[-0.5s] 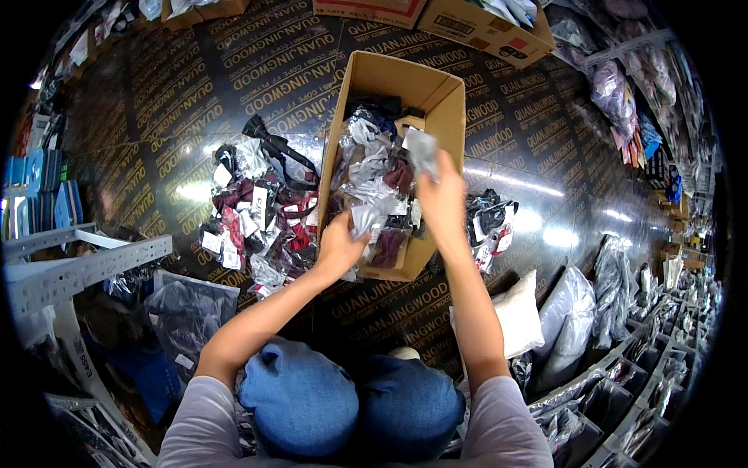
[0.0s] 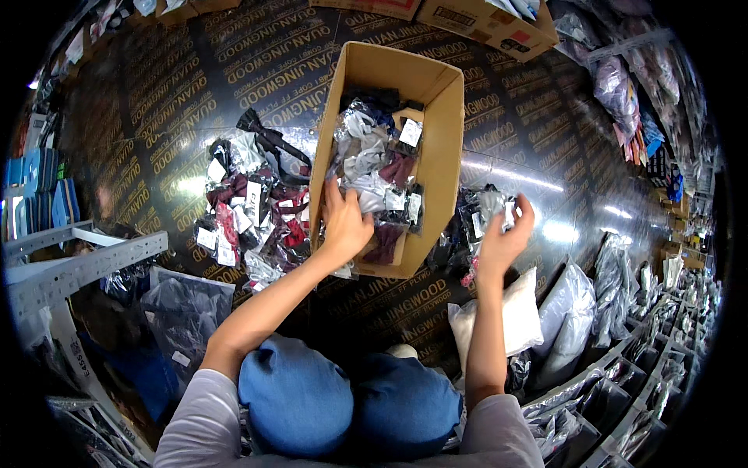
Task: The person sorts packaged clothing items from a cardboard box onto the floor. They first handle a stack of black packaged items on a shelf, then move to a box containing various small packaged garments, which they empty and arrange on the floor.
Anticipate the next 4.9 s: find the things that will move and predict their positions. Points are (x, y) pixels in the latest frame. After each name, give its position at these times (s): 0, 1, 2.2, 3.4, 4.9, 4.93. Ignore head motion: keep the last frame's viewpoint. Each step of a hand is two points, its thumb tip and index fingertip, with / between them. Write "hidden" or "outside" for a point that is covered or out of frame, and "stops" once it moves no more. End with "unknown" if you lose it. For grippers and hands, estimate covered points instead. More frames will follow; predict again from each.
small pale gray garment packet: (494, 205) (468, 174) stops
maroon garment packet: (397, 168) (409, 188) (420, 316) (399, 302) hidden hidden
bunch of light gray garment packets: (369, 187) (369, 187) (369, 187) (358, 228) (354, 306) (356, 305)
black garment packet with white label: (403, 205) (403, 205) (403, 205) (382, 191) (402, 307) (402, 307)
dark burgundy garment packet: (385, 242) (385, 242) (385, 242) hidden (375, 213) (376, 212)
left hand: (365, 217)/(353, 199) (342, 239)/(335, 205) (349, 300)/(348, 280) (362, 221)/(354, 184) (340, 340)/(363, 337) (341, 341)/(365, 334)
right hand: (500, 214)/(522, 196) (407, 215)/(423, 196) (434, 325)/(444, 310) (380, 215)/(395, 189) (390, 231)/(394, 209) (391, 230)/(396, 208)

